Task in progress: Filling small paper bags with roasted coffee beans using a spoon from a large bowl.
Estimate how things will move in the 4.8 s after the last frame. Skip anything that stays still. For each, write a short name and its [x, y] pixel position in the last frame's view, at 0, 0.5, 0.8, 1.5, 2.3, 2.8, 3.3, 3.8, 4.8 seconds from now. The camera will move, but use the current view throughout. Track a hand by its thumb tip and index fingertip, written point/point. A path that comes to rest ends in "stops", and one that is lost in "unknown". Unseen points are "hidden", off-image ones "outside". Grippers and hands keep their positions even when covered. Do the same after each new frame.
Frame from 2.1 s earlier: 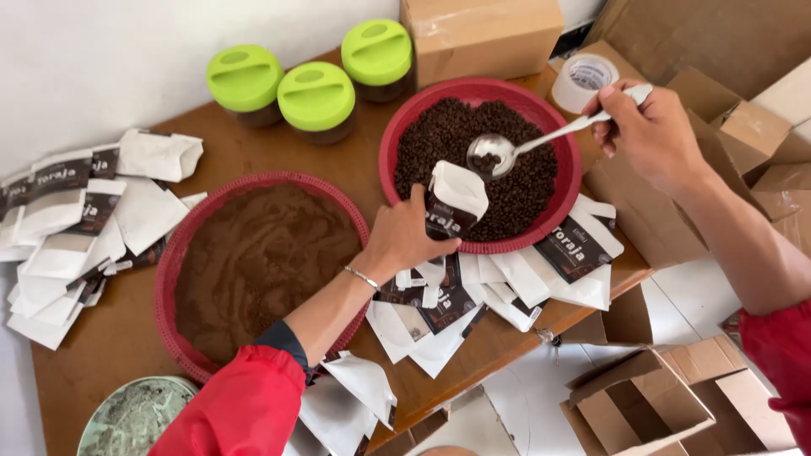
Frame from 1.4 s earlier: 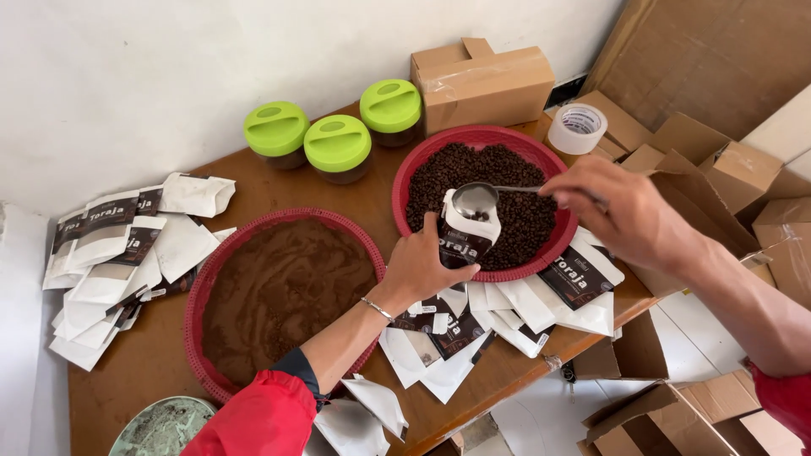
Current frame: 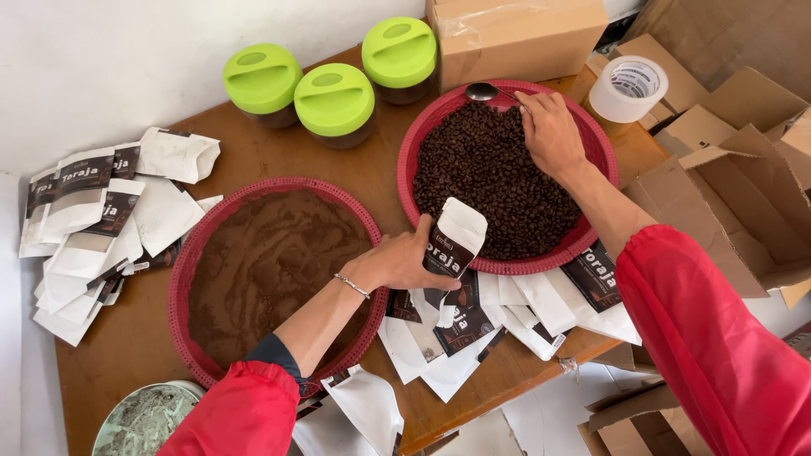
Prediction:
metal spoon: [509, 98] [507, 112] [520, 113] [540, 121] [544, 128] [509, 167] [514, 183] [463, 189] [497, 161]
white and brown Toraja paper bag: [452, 242] [453, 242] [453, 247] [446, 238] [442, 215] [441, 210] [405, 219] [377, 208] [392, 208]
left hand: [464, 289]/[433, 236] [466, 290]/[435, 237] [464, 293]/[436, 238] [456, 289]/[429, 222] [454, 267]/[420, 200] [460, 257]/[417, 199] [418, 268]/[401, 188] [391, 250]/[375, 179] [407, 251]/[388, 172]
right hand: [523, 107]/[516, 96] [542, 107]/[527, 108] [558, 107]/[542, 111] [589, 120]/[567, 120] [606, 132]/[581, 128] [575, 183]/[547, 163] [568, 167]/[550, 174] [503, 176]/[491, 182] [537, 148]/[532, 156]

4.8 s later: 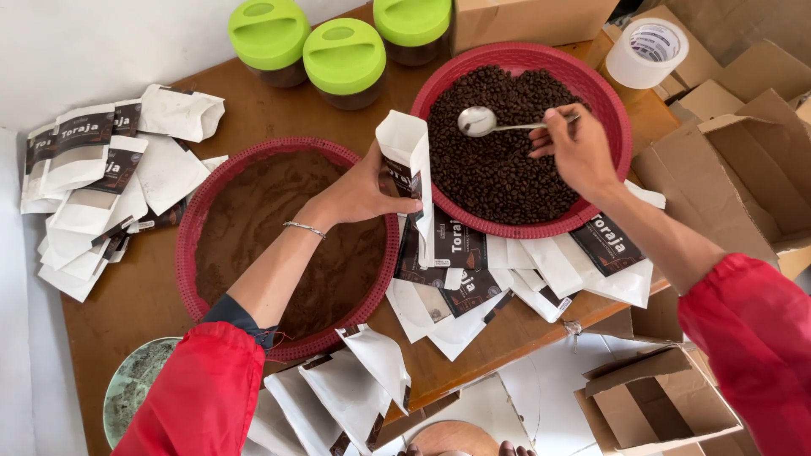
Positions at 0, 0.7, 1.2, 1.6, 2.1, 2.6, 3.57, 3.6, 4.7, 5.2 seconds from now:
metal spoon: [513, 127] [527, 179] [484, 148] [476, 165] [487, 168] [487, 176] [486, 158] [486, 157] [479, 168] [477, 160]
left hand: [422, 214]/[403, 135] [416, 217]/[398, 140] [418, 223]/[403, 147] [416, 224]/[402, 152] [422, 223]/[408, 153] [426, 225]/[408, 152] [424, 227]/[408, 151] [425, 227]/[408, 150] [419, 212]/[398, 136] [424, 217]/[405, 147]
right hand: [555, 113]/[549, 123] [583, 189]/[542, 190] [528, 143]/[519, 143] [515, 162]/[507, 165] [529, 167]/[518, 167] [528, 171]/[514, 174] [536, 161]/[517, 162] [536, 160]/[517, 162] [509, 161]/[502, 164] [505, 145]/[497, 156]

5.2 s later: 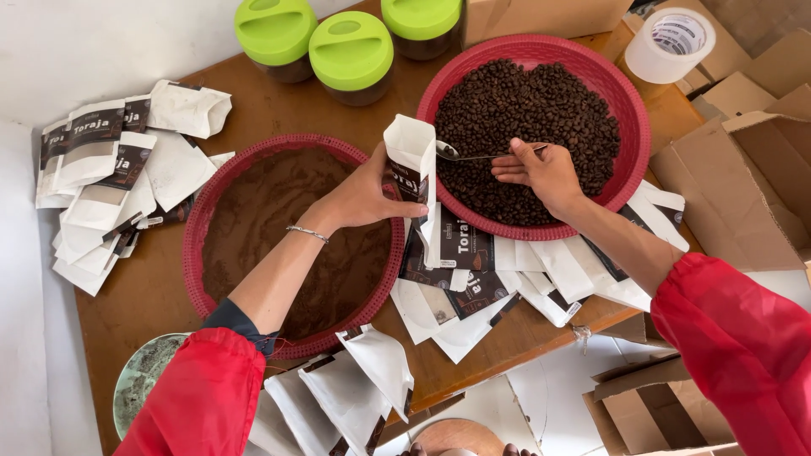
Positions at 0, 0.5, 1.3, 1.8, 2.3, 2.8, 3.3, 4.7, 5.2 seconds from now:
metal spoon: [485, 157] [487, 154] [503, 151] [585, 145] [581, 160] [647, 172] [639, 192] [614, 196] [622, 184]
white and brown Toraja paper bag: [411, 170] [414, 171] [419, 171] [485, 183] [492, 188] [469, 217] [471, 207] [476, 209] [480, 206]
left hand: [428, 217]/[410, 144] [433, 220]/[416, 147] [436, 220]/[414, 156] [489, 235]/[468, 164] [497, 239]/[476, 176] [483, 266]/[458, 198] [485, 251]/[462, 193] [490, 254]/[465, 198] [496, 253]/[469, 195]
right hand: [514, 142]/[506, 153] [513, 142]/[513, 149] [533, 144]/[533, 146] [641, 146]/[643, 146] [626, 193]/[609, 187] [703, 167]/[688, 164] [703, 184]/[683, 190] [666, 192]/[649, 196] [690, 180]/[669, 184]

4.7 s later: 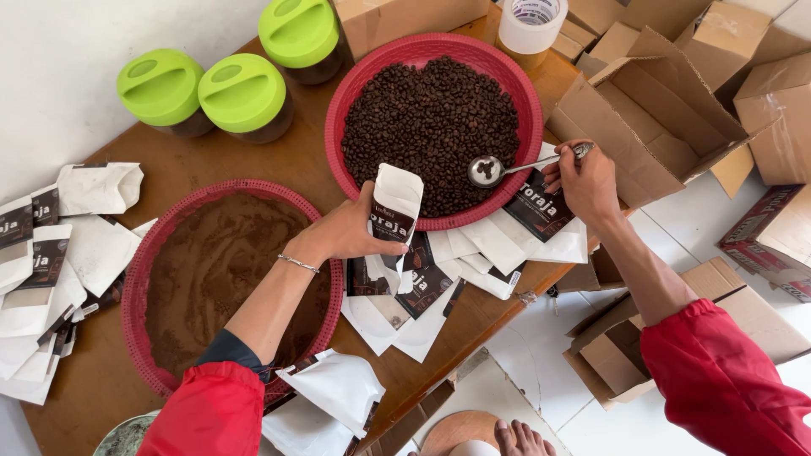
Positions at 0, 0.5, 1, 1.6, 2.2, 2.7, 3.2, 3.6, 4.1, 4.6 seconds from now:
metal spoon: [526, 165] [525, 153] [492, 142] [474, 133] [513, 159] [503, 150] [503, 151] [508, 121] [502, 158] [496, 147]
left hand: [415, 251]/[384, 204] [420, 248]/[388, 200] [415, 250]/[390, 183] [412, 247]/[386, 182] [415, 253]/[386, 205] stops
right hand: [568, 149]/[556, 156] [578, 134]/[564, 142] [548, 122]/[535, 134] [528, 147]/[510, 133] [559, 144]/[545, 149] [536, 134]/[528, 141] [534, 143]/[527, 144] [545, 134]/[533, 127] [526, 145]/[518, 152] [522, 132]/[516, 139]

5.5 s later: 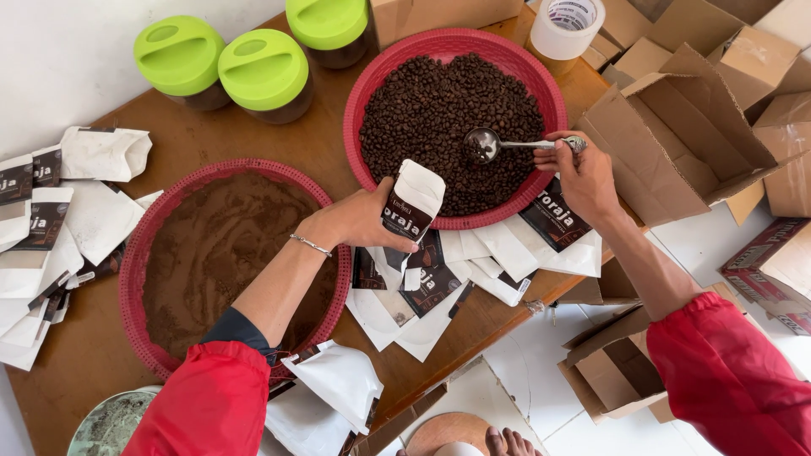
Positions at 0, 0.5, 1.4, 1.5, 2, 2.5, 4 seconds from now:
metal spoon: [520, 144] [515, 143] [525, 144] [525, 144] [516, 138] [508, 137] [556, 146]
white and brown Toraja paper bag: [412, 204] [412, 203] [415, 208] [416, 210] [414, 209] [412, 209] [391, 189]
left hand: [427, 248]/[399, 196] [426, 250]/[398, 199] [426, 257]/[401, 201] [425, 258]/[400, 201] [424, 257]/[397, 203] [424, 256]/[397, 203] [414, 227]/[374, 185]
right hand: [557, 142]/[541, 138] [555, 146]/[539, 140] [580, 137]/[561, 136] [583, 134]/[564, 133] [566, 137]/[549, 134] [568, 135]/[549, 133] [577, 151]/[576, 150]

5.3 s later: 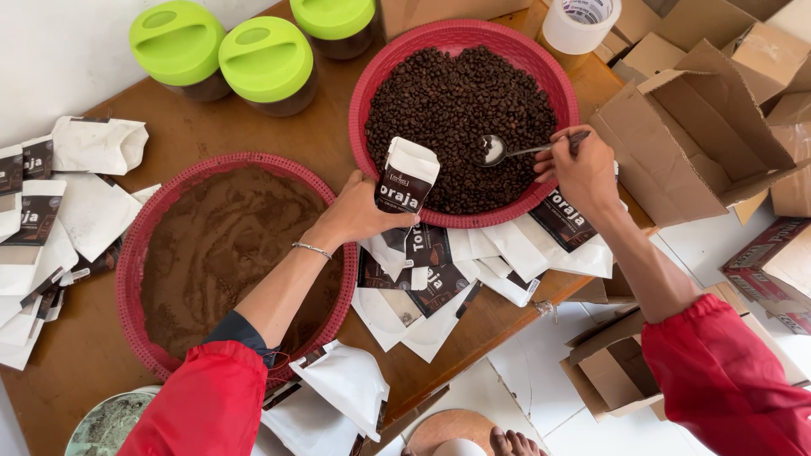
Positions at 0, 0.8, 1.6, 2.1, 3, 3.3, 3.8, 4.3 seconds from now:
metal spoon: [528, 149] [529, 134] [522, 140] [526, 144] [510, 142] [572, 104] [559, 69] [553, 71]
white and brown Toraja paper bag: [405, 181] [414, 190] [415, 192] [417, 195] [422, 179] [411, 165] [431, 108] [369, 270]
left hand: [426, 222]/[392, 195] [424, 235]/[386, 178] [421, 240]/[385, 181] [422, 242]/[388, 183] [439, 226]/[397, 169] [423, 218]/[386, 156] [446, 191]/[394, 101] [424, 337]/[349, 232]
right hand: [557, 141]/[549, 144] [587, 129]/[570, 130] [565, 149]/[552, 145] [570, 149]/[556, 145] [565, 174]/[541, 146] [637, 113]/[611, 94] outside/[573, 21] [540, 63]/[540, 53]

